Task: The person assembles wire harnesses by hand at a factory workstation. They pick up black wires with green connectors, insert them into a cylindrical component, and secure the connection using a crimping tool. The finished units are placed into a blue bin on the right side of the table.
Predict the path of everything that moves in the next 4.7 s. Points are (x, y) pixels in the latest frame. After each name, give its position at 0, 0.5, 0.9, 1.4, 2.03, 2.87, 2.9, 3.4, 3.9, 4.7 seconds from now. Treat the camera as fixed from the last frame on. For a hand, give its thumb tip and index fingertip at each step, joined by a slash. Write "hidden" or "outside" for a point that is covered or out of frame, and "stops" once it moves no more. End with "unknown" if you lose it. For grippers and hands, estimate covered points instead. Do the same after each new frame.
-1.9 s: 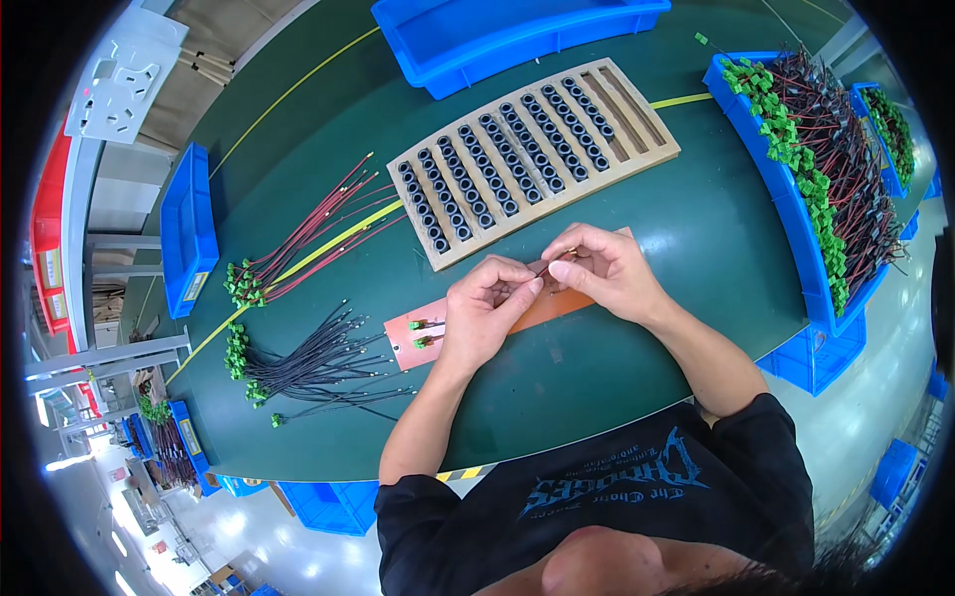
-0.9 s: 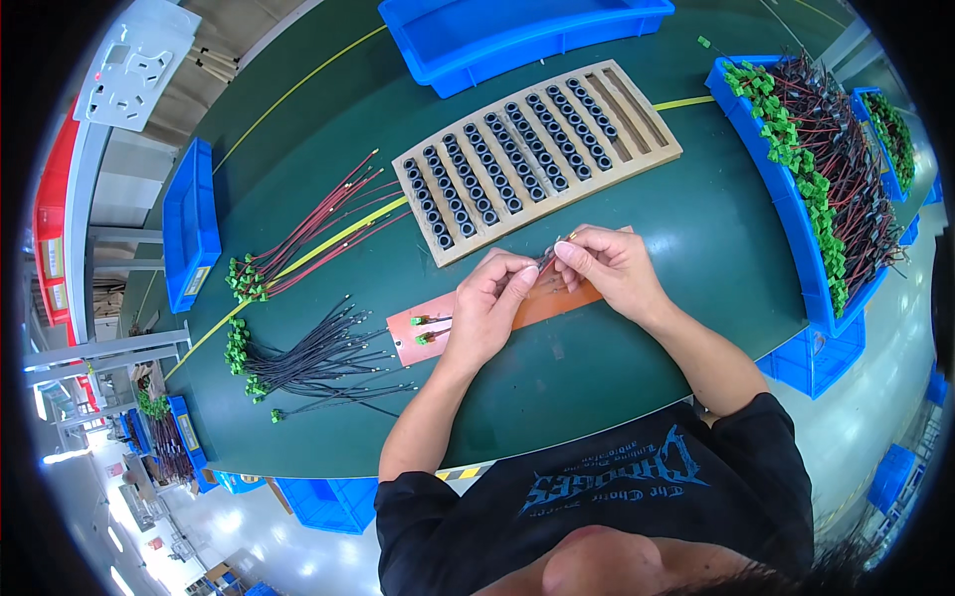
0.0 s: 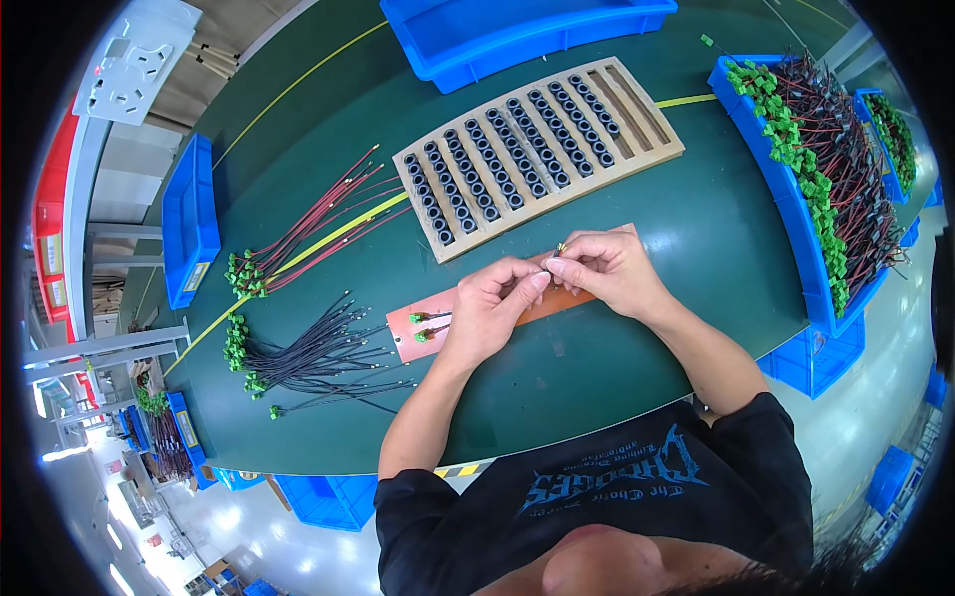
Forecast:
red and black wire harness with ferrite core: (545, 276) (515, 297) (514, 296) (520, 291) (519, 291) (528, 300) (528, 300) (531, 299) (526, 287) (530, 288)
left hand: (540, 279)/(542, 281) (502, 312)/(499, 292) (514, 308)/(505, 297) (519, 302)/(514, 281) (497, 293)/(506, 268) (509, 307)/(515, 297) (511, 308)/(517, 299) (526, 309)/(522, 296) (529, 299)/(520, 293) (538, 296)/(528, 274)
right hand: (553, 266)/(555, 271) (556, 263)/(568, 271) (569, 267)/(587, 269) (579, 263)/(596, 265) (578, 262)/(594, 264) (575, 262)/(592, 262) (575, 262)/(592, 262) (576, 260)/(592, 262) (583, 257)/(602, 262) (598, 250)/(617, 257)

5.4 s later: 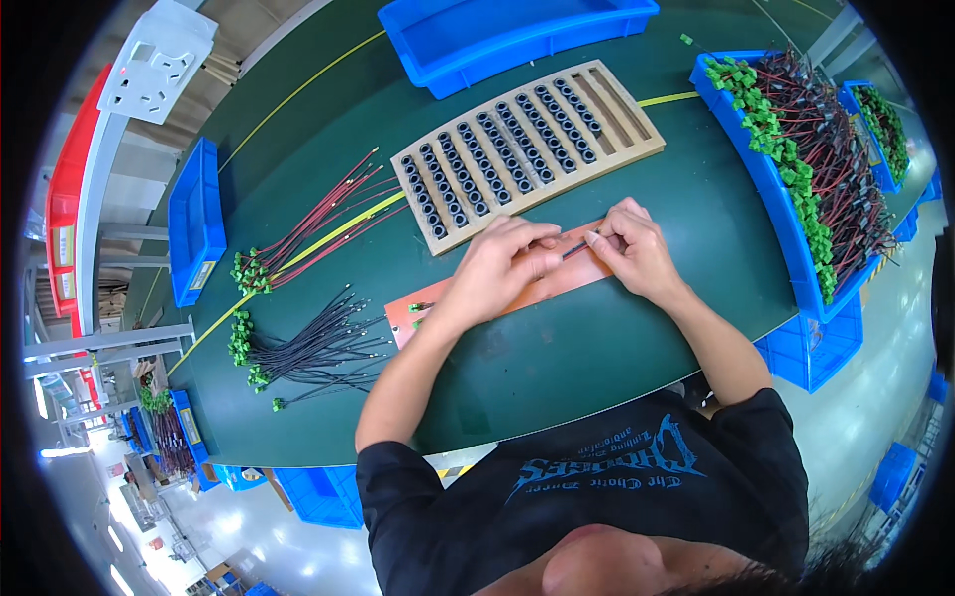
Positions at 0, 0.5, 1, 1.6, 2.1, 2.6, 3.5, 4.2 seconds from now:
red and black wire harness with ferrite core: (564, 255) (522, 281) (521, 280) (538, 274) (543, 274) (476, 261) (486, 273) (503, 280)
left hand: (553, 259)/(553, 230) (574, 263)/(569, 263) (583, 252)/(577, 257) (582, 261)/(564, 255) (569, 259)/(561, 263) (478, 269)/(491, 235) (470, 270)/(491, 247) (473, 262)/(507, 253)
right hand: (592, 238)/(610, 245) (589, 247)/(608, 252) (595, 241)/(614, 245) (585, 244)/(600, 243) (583, 245)/(596, 243) (501, 151)/(497, 159) (469, 177)/(454, 174) (463, 174)/(457, 195)

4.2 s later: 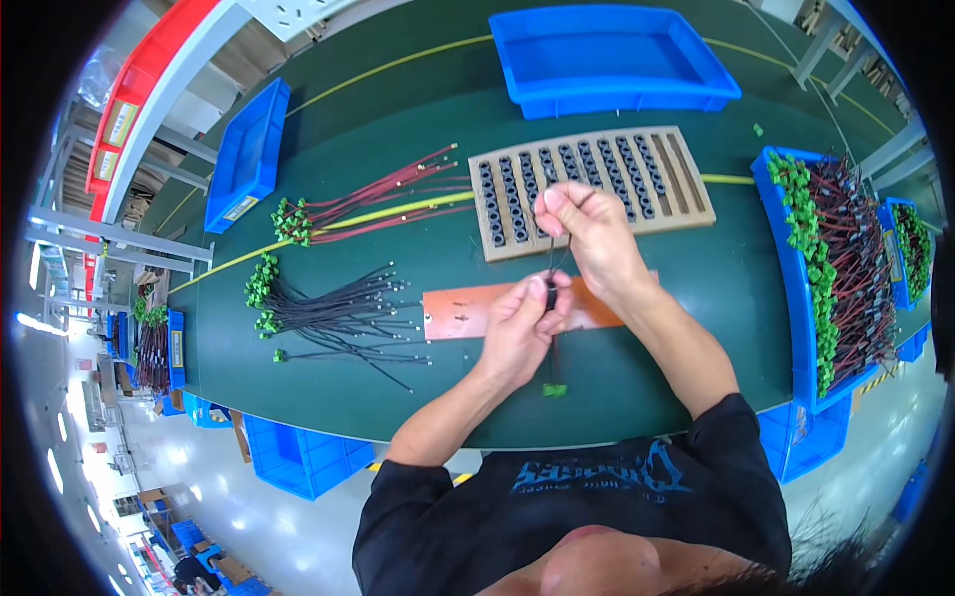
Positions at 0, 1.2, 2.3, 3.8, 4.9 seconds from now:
left hand: (528, 275)/(559, 276) (545, 292)/(560, 274) (526, 275)/(551, 282) (532, 281)/(561, 270) (536, 292)/(561, 318)
right hand: (544, 194)/(533, 211) (533, 219)/(533, 229) (529, 218)/(528, 244) (543, 197)/(521, 217) (550, 211)/(576, 242)

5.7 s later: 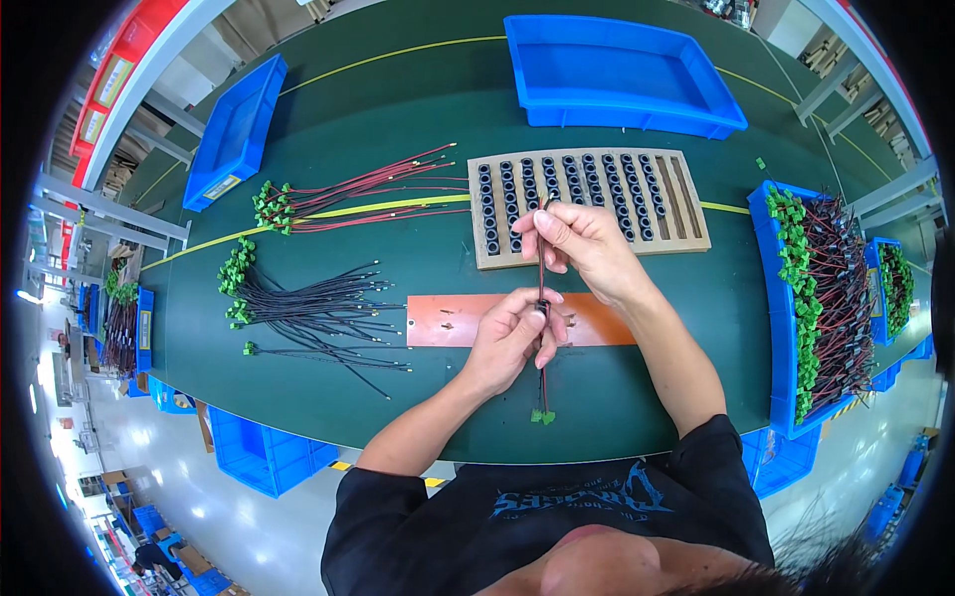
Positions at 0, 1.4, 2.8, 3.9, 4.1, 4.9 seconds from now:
red and black wire harness with ferrite core: (542, 308) (853, 307) hidden hidden hidden hidden
black wire with green connector: (324, 355) (324, 355) (324, 355) (324, 355) (312, 339) hidden
left hand: (536, 308)/(559, 298) (554, 340)/(560, 337) (567, 377)/(584, 371) (339, 375)/(338, 346) (298, 349)/(297, 326) (276, 303)/(275, 298)
right hand: (536, 219)/(522, 236) (879, 261)/(870, 279) (635, 423)/(632, 410) (643, 488)/(627, 478) (646, 443)/(629, 431) (603, 334)/(600, 325)

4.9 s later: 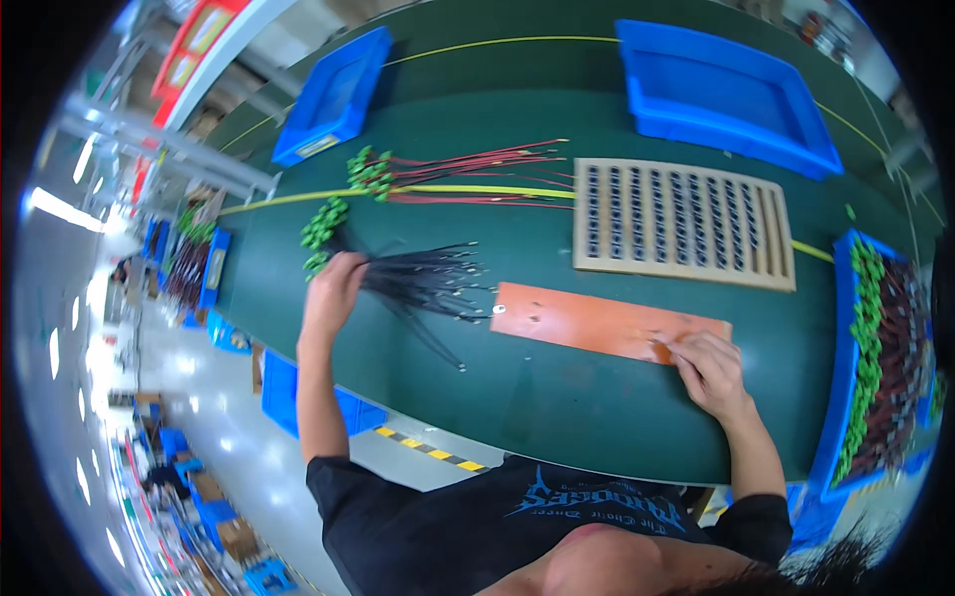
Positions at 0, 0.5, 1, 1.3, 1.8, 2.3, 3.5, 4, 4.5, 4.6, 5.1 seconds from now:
red wire with green connector: (477, 201) (477, 201) (477, 201) (459, 204) (408, 219) (336, 184) (261, 255) (249, 240) (273, 244) (285, 250) (540, 277)
black wire with green connector: hidden hidden hidden hidden hidden hidden (260, 253) (242, 234) (272, 232) (265, 239) (412, 297)
black cylindrical ferrite core: hidden hidden hidden hidden hidden hidden (760, 249) (780, 251) (749, 288) (745, 295) (681, 304)
left hand: (359, 269)/(359, 263) (321, 263)/(325, 254) (466, 216)/(476, 200) (508, 213)/(520, 200) (496, 211)/(507, 200) (282, 164)/(284, 155) (232, 239)/(235, 232) (209, 204)/(212, 192) (246, 162)/(250, 151) (234, 163)/(238, 149) (522, 277)/(526, 272)
right hand: (677, 356)/(677, 346) (671, 355)/(670, 349) (670, 349)/(669, 344) (669, 350)/(669, 344) (670, 350)/(668, 343) (670, 348)/(668, 340) (756, 252)/(765, 243) (781, 256)/(783, 242) (748, 296)/(749, 272) (741, 302)/(742, 278) (689, 313)/(687, 286)

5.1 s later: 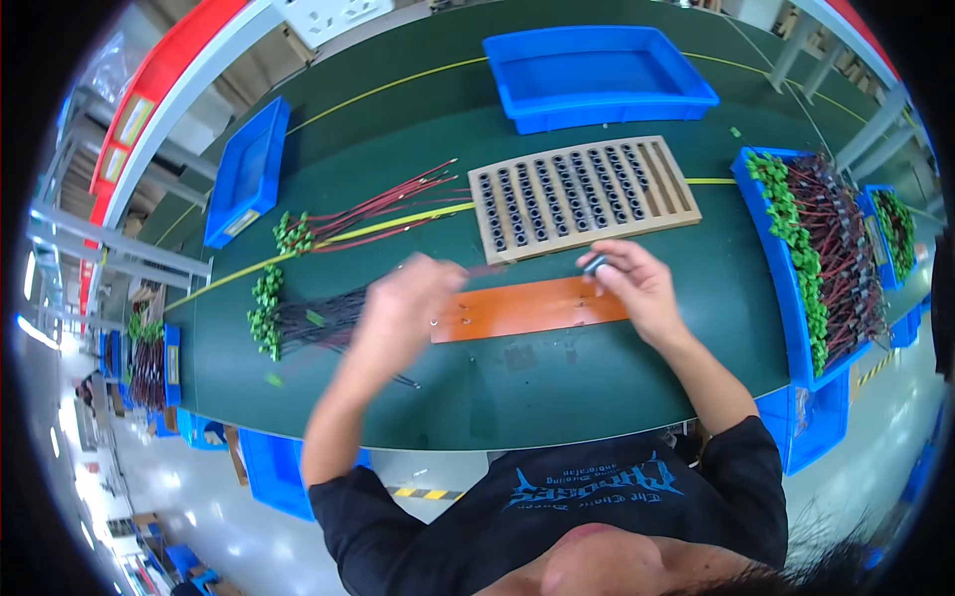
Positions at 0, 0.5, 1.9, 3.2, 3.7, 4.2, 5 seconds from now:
red wire with green connector: (455, 276) (554, 298) (562, 297) stops
black wire with green connector: (351, 323) (554, 300) (559, 300) (565, 304) (561, 310) stops
black cylindrical ferrite core: (594, 265) (600, 274) (618, 270) (527, 312) (516, 314) stops
left hand: (440, 280)/(443, 276) (548, 304)/(550, 308) (559, 310)/(561, 305) (456, 319)/(461, 308) (447, 317)/(450, 313) (465, 337)/(446, 311) (440, 318)/(447, 305)
right hand: (603, 270)/(594, 248) (608, 280)/(600, 257) (630, 265)/(605, 252) (541, 301)/(518, 304) (531, 304)/(506, 308) stops

